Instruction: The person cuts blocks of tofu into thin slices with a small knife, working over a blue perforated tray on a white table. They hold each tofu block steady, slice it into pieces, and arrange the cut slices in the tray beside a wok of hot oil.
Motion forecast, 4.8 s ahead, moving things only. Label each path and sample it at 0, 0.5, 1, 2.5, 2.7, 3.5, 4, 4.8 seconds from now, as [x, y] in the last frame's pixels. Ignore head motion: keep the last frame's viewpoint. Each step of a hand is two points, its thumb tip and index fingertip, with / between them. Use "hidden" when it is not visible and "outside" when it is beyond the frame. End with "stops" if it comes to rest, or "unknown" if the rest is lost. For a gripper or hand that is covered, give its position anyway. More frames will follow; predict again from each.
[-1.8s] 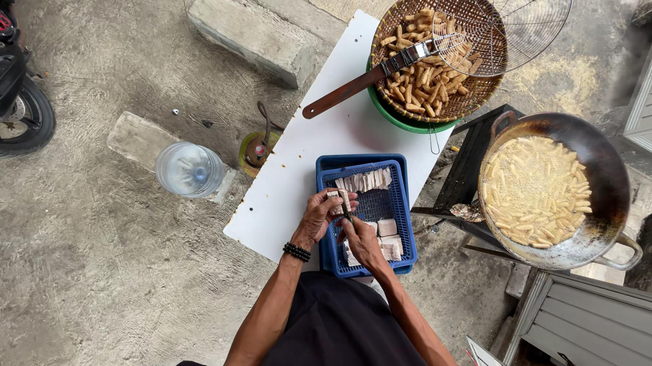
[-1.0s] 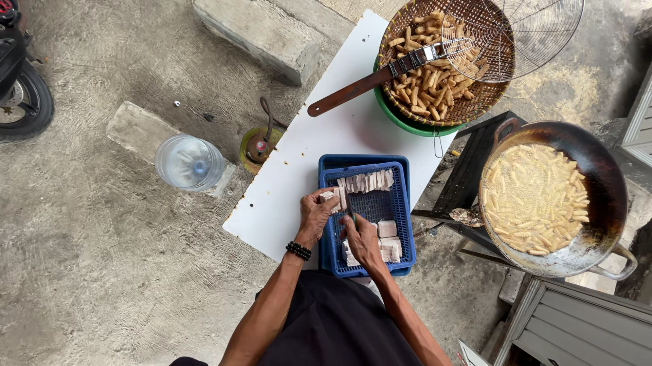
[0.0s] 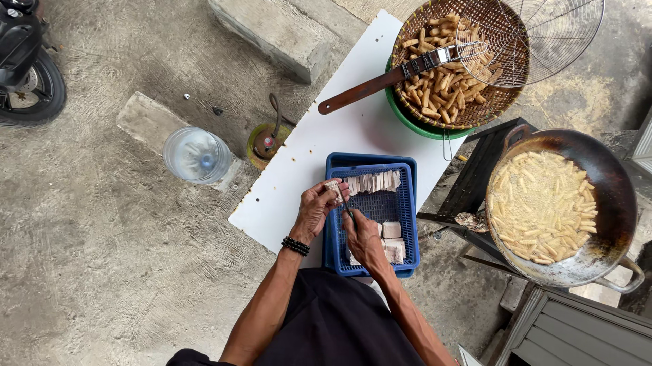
small green-handled knife: [345, 203] [348, 209] [351, 209] [372, 192] [374, 181] [357, 206] stops
white tofu block: [334, 191] [338, 196] [342, 197] [348, 198] [337, 192] [349, 191] [354, 196] [344, 197]
left hand: [337, 192]/[340, 180] [341, 197]/[346, 186] [347, 200]/[353, 190] [358, 202]/[348, 183] [349, 192]/[336, 188] [352, 194]/[356, 184] [357, 199]/[362, 188] [352, 197]/[352, 185]
right hand: [345, 213]/[346, 218] [347, 221]/[344, 224] [350, 222]/[351, 228] [354, 199]/[359, 198] [356, 190]/[367, 186] [355, 218]/[354, 223] [356, 220]/[356, 226] [355, 216]/[351, 223]

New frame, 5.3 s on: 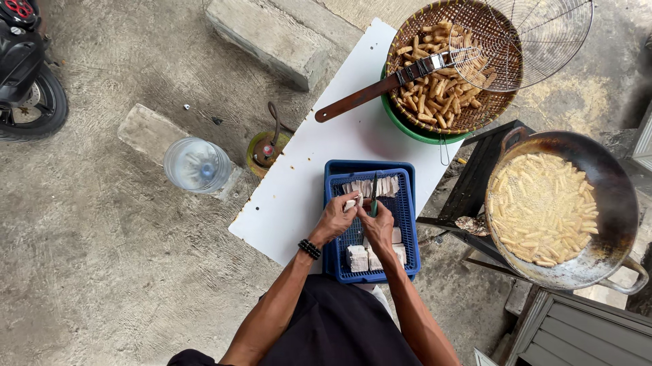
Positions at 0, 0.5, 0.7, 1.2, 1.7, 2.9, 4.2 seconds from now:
small green-handled knife: [374, 196] [370, 206] [355, 215] [357, 217] [377, 191] [414, 245] [367, 227]
white tofu block: [351, 203] [342, 199] [346, 200] [348, 205] [356, 190] hidden hidden
white tofu block: [378, 237] [378, 237] [378, 237] [378, 237] hidden [379, 237] [360, 218]
left hand: [352, 209]/[355, 193] [348, 201]/[343, 191] [348, 203]/[345, 190] [345, 209]/[346, 194] [352, 189]/[348, 180] [384, 241]/[380, 231] [361, 216]/[367, 207]
right hand: [358, 205]/[362, 205] [359, 211]/[361, 211] [353, 224]/[353, 227] [351, 227]/[350, 233] [361, 189]/[373, 186] [400, 245]/[405, 239] [361, 234]/[358, 241]

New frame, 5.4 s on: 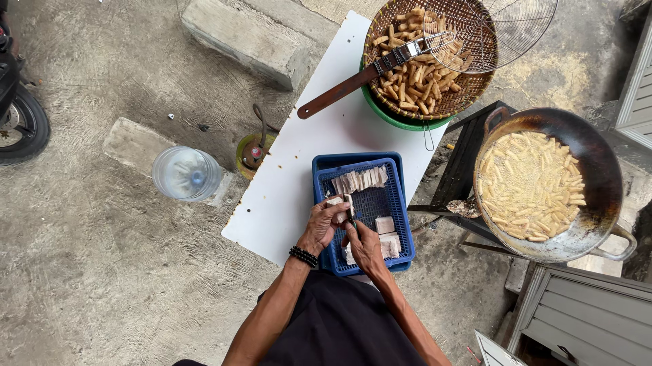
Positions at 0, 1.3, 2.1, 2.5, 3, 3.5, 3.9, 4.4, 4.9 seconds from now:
small green-handled knife: [351, 216] [372, 185] [357, 210] [358, 211] [355, 212] [357, 209] [366, 210] [386, 180] [357, 206]
white tofu block: [338, 208] [350, 195] [347, 195] [347, 198] [349, 206] [338, 199] [341, 198] [343, 188] [347, 190]
left hand: [346, 204]/[346, 200] [360, 195]/[349, 183] [350, 196]/[355, 187] [352, 200]/[358, 190] [353, 199]/[359, 194] [348, 197]/[346, 187] [351, 199]/[349, 189] [355, 185]/[356, 183] [352, 194]/[354, 182]
right hand: [348, 222]/[344, 232] [357, 192]/[360, 193] [357, 220]/[356, 219] [356, 222]/[355, 227] [354, 220]/[348, 230] [355, 218]/[354, 226] [359, 212]/[358, 219] [372, 178]/[386, 171] [358, 218]/[358, 219]

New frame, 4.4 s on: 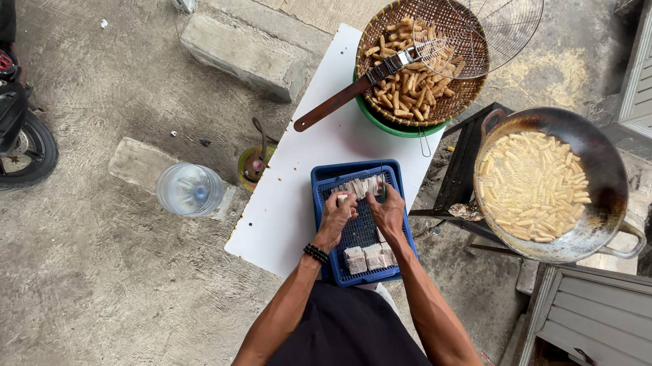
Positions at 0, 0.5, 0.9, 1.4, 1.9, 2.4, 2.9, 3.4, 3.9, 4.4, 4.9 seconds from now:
small green-handled knife: [384, 189] [356, 217] [358, 219] [355, 221] [356, 217] [376, 197] [374, 197] [358, 215] [360, 219] stops
white tofu block: [342, 199] [345, 202] [349, 206] [347, 217] [343, 210] [351, 203] [342, 200] [351, 201] [354, 207] [348, 217] [344, 210]
left hand: [354, 196]/[354, 193] [350, 205]/[352, 193] [355, 212]/[359, 200] [351, 207]/[358, 199] [352, 209]/[351, 198] [358, 207]/[359, 193] [347, 196]/[349, 188] [354, 207]/[359, 192] [357, 211]/[363, 197] [347, 207]/[359, 201] [353, 212]/[354, 199]
right hand: [370, 188]/[384, 180] [357, 229]/[357, 230] [357, 232]/[359, 236] [357, 231]/[347, 239] [354, 226]/[353, 235] [361, 205]/[365, 206] [369, 203]/[366, 206] [356, 229]/[354, 234] [357, 231]/[357, 236] [357, 232]/[347, 243] [357, 232]/[360, 242]

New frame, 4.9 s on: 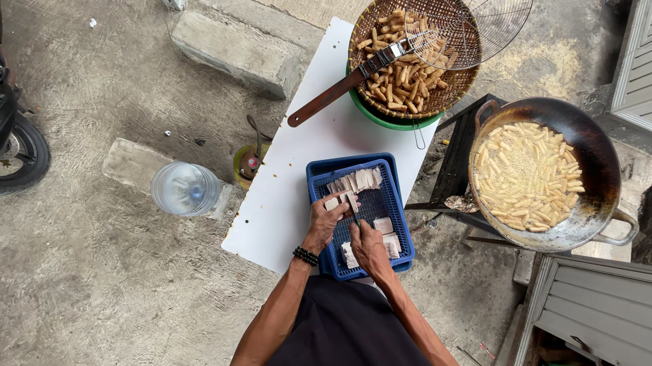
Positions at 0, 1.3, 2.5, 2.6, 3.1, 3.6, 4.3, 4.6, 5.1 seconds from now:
small green-handled knife: [354, 212] [355, 199] [337, 193] [345, 199] [439, 237] [422, 244] [365, 229] [363, 225] [359, 222]
white tofu block: [339, 202] [336, 195] [324, 189] [324, 189] hidden hidden hidden hidden hidden
white tofu block: [383, 226] [383, 226] [383, 226] [383, 226] [387, 224] [390, 226] [351, 214] stops
left hand: [349, 204]/[350, 191] [341, 194]/[336, 185] [306, 186]/[299, 178] [308, 189]/[304, 185] [387, 224]/[383, 215] [391, 228]/[386, 221] [353, 210]/[359, 200] stops
right hand: [352, 224]/[356, 234] [352, 208]/[351, 209] [319, 200]/[335, 186] [329, 207]/[343, 193] [424, 237]/[429, 231] [408, 247]/[412, 241] [362, 234]/[362, 232] [361, 235]/[362, 235] [360, 231]/[351, 239]

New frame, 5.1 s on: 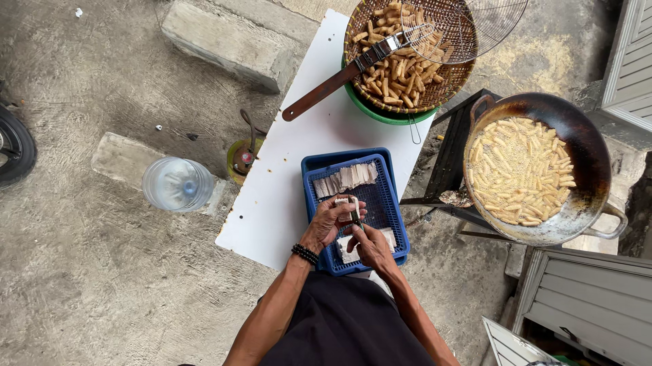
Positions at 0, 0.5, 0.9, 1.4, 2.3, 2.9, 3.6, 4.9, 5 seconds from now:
small green-handled knife: [356, 217] [351, 215] [346, 214] [343, 210] [340, 179] [333, 207] [336, 201] [341, 181] [344, 190]
white tofu block: [345, 208] [340, 210] [335, 210] [331, 207] [310, 195] [319, 194] [322, 199] [313, 194] [316, 193]
left hand: [352, 206]/[357, 199] [348, 208]/[351, 199] [344, 208]/[347, 198] [340, 204]/[339, 194] [319, 191]/[312, 189] [323, 192]/[326, 182] [330, 195]/[330, 185] [318, 190]/[314, 184] [318, 191]/[316, 182]
right hand: [357, 225]/[348, 234] [354, 226]/[344, 235] [351, 226]/[341, 235] [345, 225]/[348, 233] [327, 191]/[334, 184] [332, 216]/[333, 214] [339, 212]/[331, 219] [331, 193]/[340, 180] [335, 197]/[340, 190]

